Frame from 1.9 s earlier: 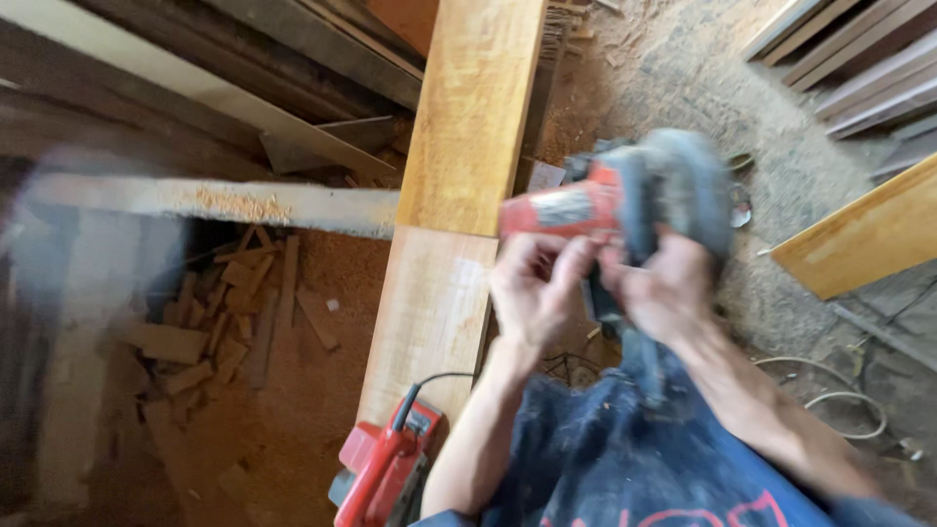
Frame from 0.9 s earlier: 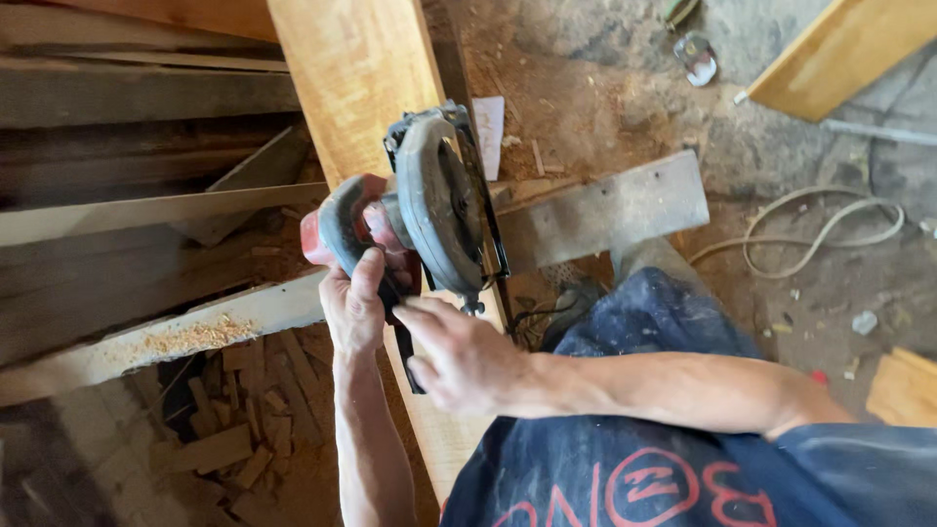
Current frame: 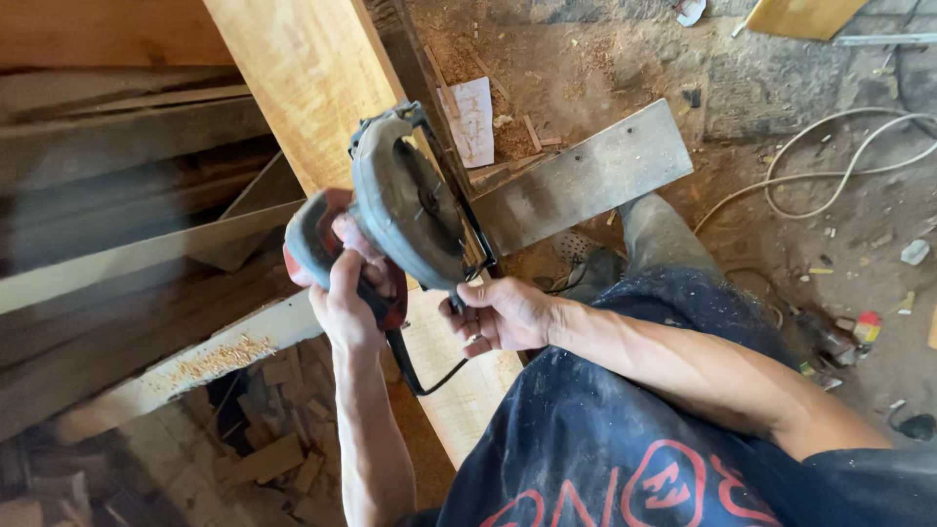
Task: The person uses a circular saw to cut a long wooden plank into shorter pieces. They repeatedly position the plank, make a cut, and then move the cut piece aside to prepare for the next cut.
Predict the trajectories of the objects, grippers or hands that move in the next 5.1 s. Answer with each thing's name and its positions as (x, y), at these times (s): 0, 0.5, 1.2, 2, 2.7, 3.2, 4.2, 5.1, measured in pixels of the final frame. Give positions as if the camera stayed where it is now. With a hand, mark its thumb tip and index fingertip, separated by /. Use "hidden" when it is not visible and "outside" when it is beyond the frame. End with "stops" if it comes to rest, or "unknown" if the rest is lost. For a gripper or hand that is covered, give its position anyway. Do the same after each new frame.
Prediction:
red and grey circular saw: (381, 217) (383, 219) (384, 222) (383, 220) (347, 239) (343, 293) (346, 376) (485, 353)
left hand: (348, 251)/(366, 263) (350, 258)/(366, 264) (352, 254)/(365, 257) (354, 260)/(362, 264) (339, 265)/(352, 269) (340, 296)/(362, 293) (264, 412)/(281, 371) (383, 278)/(355, 194)
right hand: (461, 286)/(443, 312) (437, 321)/(473, 322) (466, 308)/(486, 216) (481, 296)/(483, 216) (436, 325)/(434, 281) (425, 372)/(432, 361) (355, 418)/(364, 375) (493, 447)/(476, 404)

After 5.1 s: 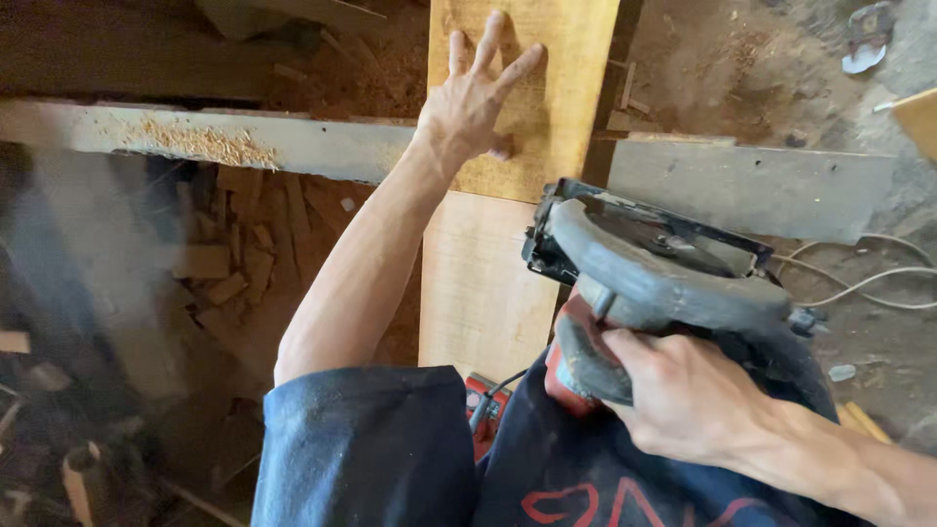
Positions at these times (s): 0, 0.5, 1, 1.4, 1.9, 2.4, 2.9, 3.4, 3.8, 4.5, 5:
red and grey circular saw: (644, 300) (627, 288) (618, 279) (602, 273) (563, 267) (539, 263) (524, 262) (514, 265) (497, 267) (477, 264) (473, 262)
left hand: (494, 154)/(540, 39) (495, 159)/(542, 48) (498, 158)/(543, 47) (492, 158)/(543, 49) (489, 163)/(539, 52) (493, 164)/(539, 55) (496, 167)/(537, 55) (490, 168)/(538, 61) (492, 170)/(535, 63) (493, 169)/(532, 56) (500, 173)/(533, 56)
right hand: (607, 393)/(600, 343) (610, 386)/(586, 343) (600, 379)/(574, 335) (580, 371)/(553, 326) (545, 366)/(520, 327) (519, 360)/(503, 332) (505, 356)/(488, 332) (491, 354)/(474, 330) (470, 357)/(454, 324) (440, 360)/(430, 325) (427, 350)/(427, 329)

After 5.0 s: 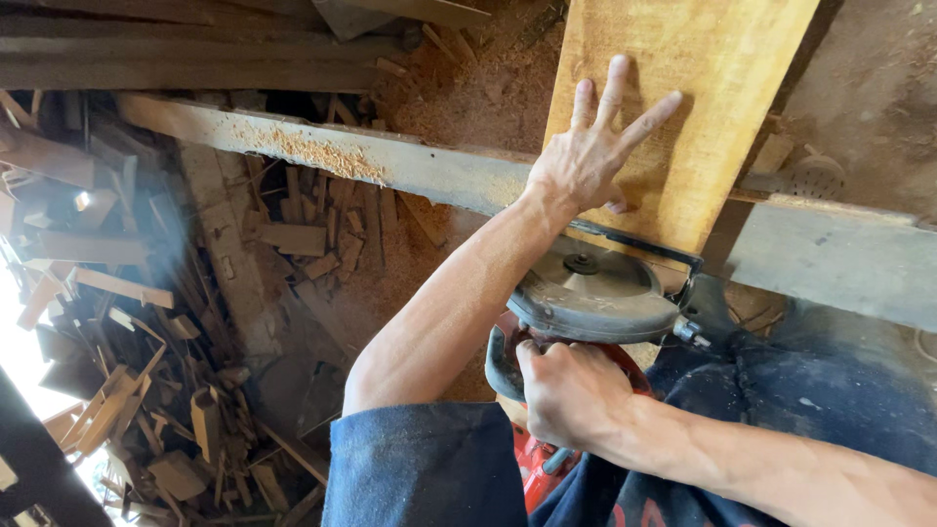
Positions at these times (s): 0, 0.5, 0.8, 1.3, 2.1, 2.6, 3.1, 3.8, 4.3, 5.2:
red and grey circular saw: (590, 307) (583, 308) (575, 310) (558, 294) (541, 275) (518, 252) (777, 236) (558, 269) (496, 332) (471, 375)
left hand: (617, 205)/(677, 93) (622, 206)/(670, 87) (620, 206)/(669, 86) (626, 207)/(678, 76) (619, 214)/(670, 83) (623, 199)/(673, 55) (477, 202)/(457, 188) (455, 345)/(441, 336) (417, 462)/(403, 458) (443, 416)/(409, 399)
right hand: (538, 393)/(537, 370) (523, 392)/(528, 366) (504, 388)/(511, 359) (506, 370)/(508, 347) (472, 371)/(472, 349) (513, 385)/(500, 349) (700, 417)/(704, 341) (529, 423)/(497, 379) (489, 410)/(459, 410) (535, 326)/(531, 307)

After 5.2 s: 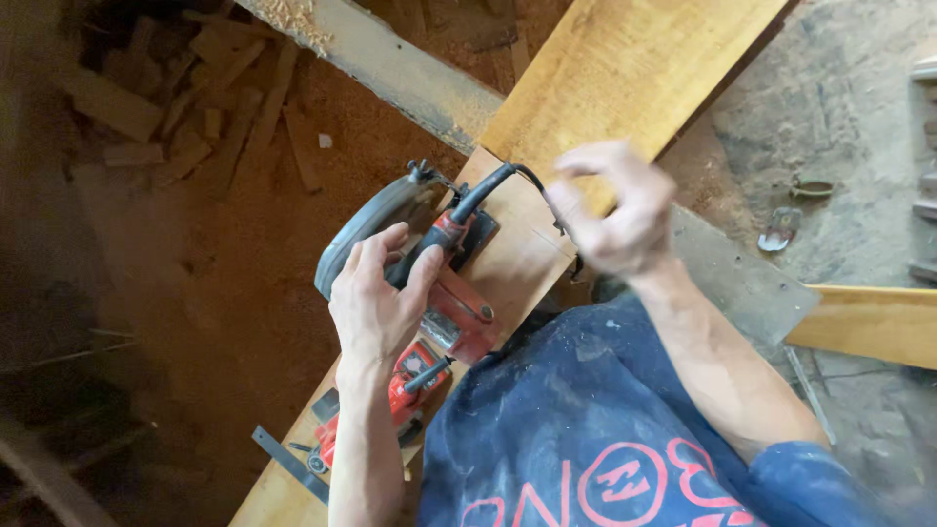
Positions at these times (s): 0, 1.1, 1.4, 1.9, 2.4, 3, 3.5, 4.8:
red and grey circular saw: (413, 266) (440, 261) stops
short yellow wooden plank: (644, 66) (686, 42) (706, 24) (695, 29) (699, 20) (693, 21) (692, 29) (650, 86)
left hand: (435, 249)/(400, 225) (575, 101)/(565, 86) (597, 74)/(580, 59) (594, 74)/(579, 47) (583, 83)/(559, 76) (597, 72)/(582, 50) (598, 71)/(581, 54) (563, 120)/(554, 104)
right hand: (564, 195)/(571, 176) (657, 173)/(666, 170) (662, 157)/(674, 152) (666, 157)/(679, 152) (670, 155)/(692, 139) (663, 156)/(687, 138) (664, 155)/(688, 133) (654, 187)/(662, 188)

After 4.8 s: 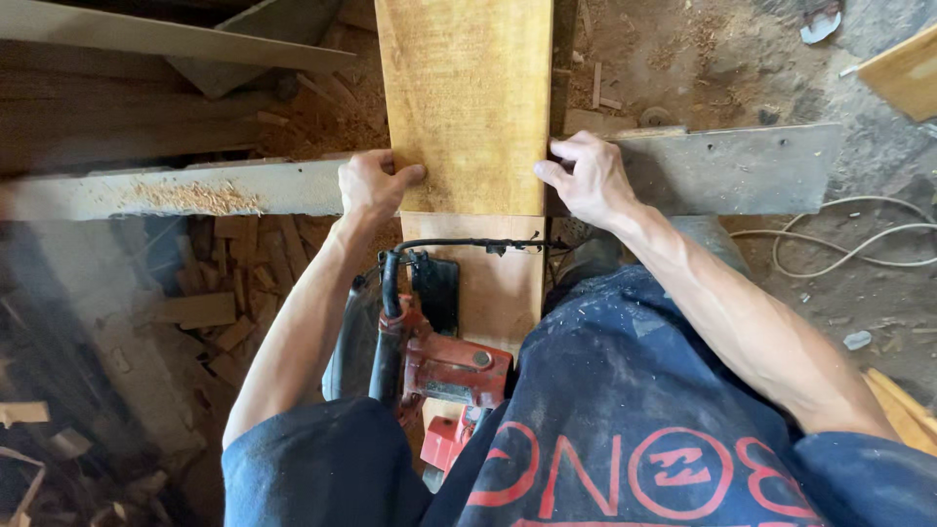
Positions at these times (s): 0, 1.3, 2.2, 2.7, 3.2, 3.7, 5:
red and grey circular saw: (417, 348) (417, 348) (460, 328) (584, 301) (577, 317) (567, 317) (525, 304)
short yellow wooden plank: (468, 81) (446, 99) stops
left hand: (420, 170)/(408, 158) (366, 187)/(333, 173) (284, 256)/(241, 221) (446, 190)/(478, 92) stops
right hand: (538, 168)/(552, 156) (444, 359)/(430, 346) (446, 434)/(414, 412) (544, 411)/(518, 364) (556, 415)/(536, 376) (543, 411)/(522, 370) (498, 402)/(476, 354)

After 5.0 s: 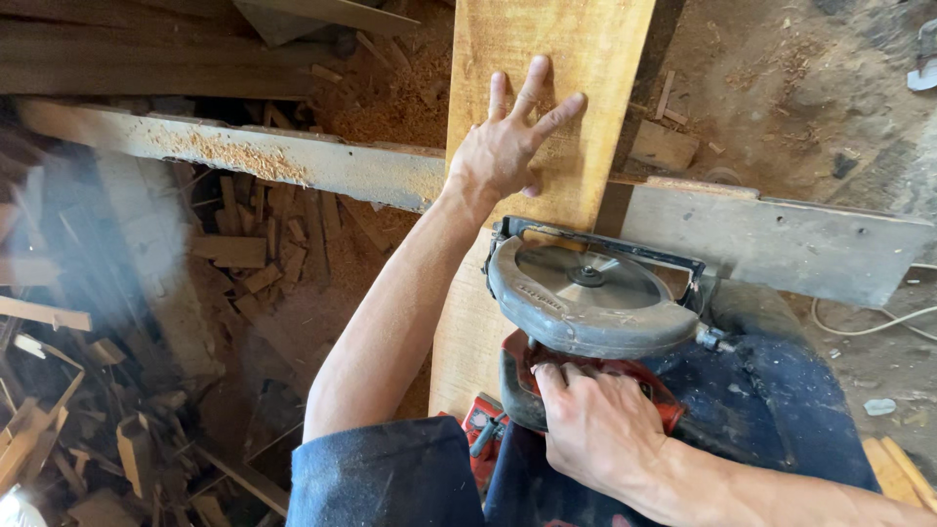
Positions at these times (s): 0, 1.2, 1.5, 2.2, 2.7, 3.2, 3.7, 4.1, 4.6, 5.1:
red and grey circular saw: (590, 316) (569, 312) (561, 311) (553, 309) (546, 309) (534, 308) (524, 306) (518, 304) (509, 302) (503, 300)
right hand: (566, 417)/(547, 365) (541, 404)/(526, 364) (535, 403)/(518, 358) (524, 401)/(506, 356) (515, 398)/(498, 358) (501, 397)/(485, 351) (489, 397)/(474, 349) (479, 394)/(468, 352) (461, 391)/(454, 347) (451, 379)/(449, 351)

